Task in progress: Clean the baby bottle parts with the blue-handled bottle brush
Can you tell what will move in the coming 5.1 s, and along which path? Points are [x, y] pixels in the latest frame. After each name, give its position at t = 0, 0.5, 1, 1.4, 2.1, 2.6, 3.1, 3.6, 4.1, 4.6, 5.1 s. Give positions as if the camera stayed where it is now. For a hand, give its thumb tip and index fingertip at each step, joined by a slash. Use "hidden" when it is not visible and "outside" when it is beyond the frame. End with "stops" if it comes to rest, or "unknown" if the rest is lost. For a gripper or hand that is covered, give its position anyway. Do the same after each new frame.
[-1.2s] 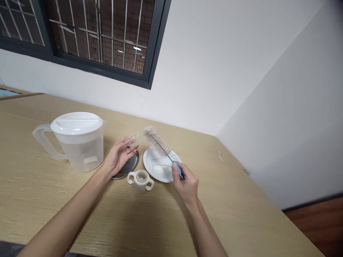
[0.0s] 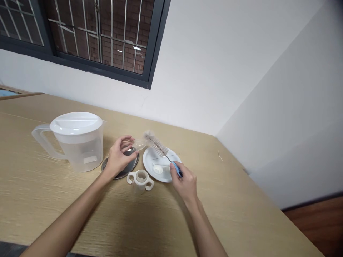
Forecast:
clear plastic bottle cap: [139, 145] [138, 144] [137, 144] [136, 145] [135, 142] [136, 140] [137, 139] [134, 136] [133, 137] [135, 143] [137, 145]
left hand: [139, 153]/[132, 138] [138, 154]/[134, 141] [138, 153]/[135, 141] [137, 152]/[132, 140] [137, 150]/[129, 137] [133, 143]/[130, 138] [131, 141]/[130, 139] [129, 140]/[130, 141] [130, 142]/[129, 140] [137, 150]/[128, 137] [137, 151]/[132, 139]

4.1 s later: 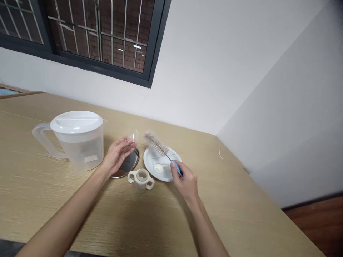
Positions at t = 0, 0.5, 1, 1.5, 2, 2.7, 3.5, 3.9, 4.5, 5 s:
blue-handled bottle brush: [163, 152] [164, 152] [165, 152] [165, 151] [165, 150] [163, 151] [170, 149] [164, 152] [162, 154] [171, 149]
clear plastic bottle cap: [133, 136] [135, 142] [138, 144] [139, 144] [141, 146] [137, 137] [139, 142] [137, 143] [137, 145] [128, 145]
left hand: [131, 141]/[129, 139] [138, 149]/[129, 136] [137, 150]/[133, 138] [137, 150]/[133, 139] [138, 153]/[134, 141] [132, 140]/[134, 142] [136, 147]/[129, 134] [137, 150]/[132, 135] [138, 151]/[133, 138] [130, 148]/[128, 139]

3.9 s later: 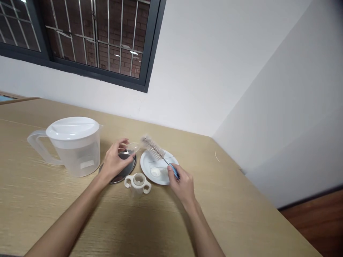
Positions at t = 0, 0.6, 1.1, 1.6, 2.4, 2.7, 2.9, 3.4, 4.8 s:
blue-handled bottle brush: [161, 156] [159, 157] [167, 152] [168, 152] [188, 148] [191, 147] [193, 147] [194, 147] [160, 157]
clear plastic bottle cap: [133, 148] [134, 149] [125, 150] [125, 156] stops
white bottle collar ring: [155, 172] [155, 172] [155, 172] [155, 172] [155, 172] [159, 171] [161, 170] [160, 160] [131, 151]
left hand: [134, 154]/[128, 140] [134, 155]/[130, 142] [126, 153]/[124, 143] [125, 158]/[126, 152] [151, 153]/[145, 161] [163, 176]/[157, 167] [163, 177]/[158, 167] [161, 168]/[160, 157] [131, 158]/[127, 143]
right hand: [170, 169]/[168, 167] [169, 171]/[167, 168] [175, 166]/[174, 165] [176, 166]/[175, 165] [193, 160]/[189, 161] [196, 160]/[192, 160] [197, 159]/[193, 160] [200, 160]/[194, 160] [169, 171]/[167, 168]

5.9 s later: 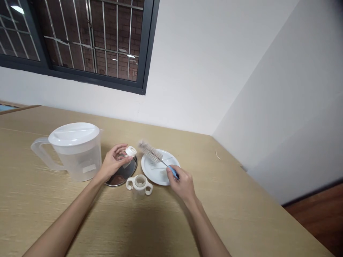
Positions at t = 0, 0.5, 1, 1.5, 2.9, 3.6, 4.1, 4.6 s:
left hand: [131, 158]/[128, 146] [124, 149]/[127, 147] [126, 150]/[128, 148] [127, 152]/[129, 147] [130, 156]/[130, 148] [133, 160]/[126, 146] stops

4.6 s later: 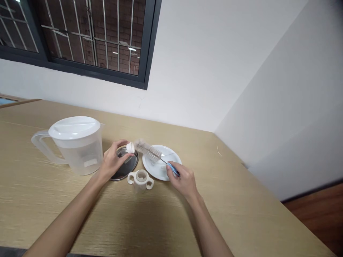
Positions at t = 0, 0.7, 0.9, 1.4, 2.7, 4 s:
left hand: [132, 154]/[126, 141] [132, 153]/[129, 143] [132, 153]/[129, 142] [132, 151]/[127, 141] [128, 146]/[129, 141] [130, 150]/[130, 144]

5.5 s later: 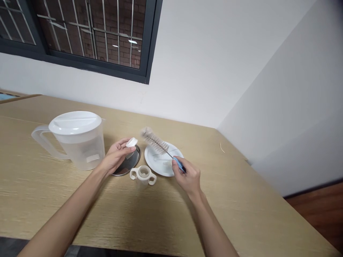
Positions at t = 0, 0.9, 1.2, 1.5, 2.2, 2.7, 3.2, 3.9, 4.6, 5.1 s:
blue-handled bottle brush: [164, 149] [161, 151] [164, 149] [160, 152] [166, 149] [164, 150] [159, 153] [158, 154] [163, 151] [164, 151]
left hand: [135, 149]/[133, 139] [136, 150]/[134, 138] [136, 151]/[134, 138] [137, 153]/[134, 139] [132, 148]/[133, 137] [132, 148]/[129, 138] [134, 149]/[130, 139] [134, 149]/[129, 136] stops

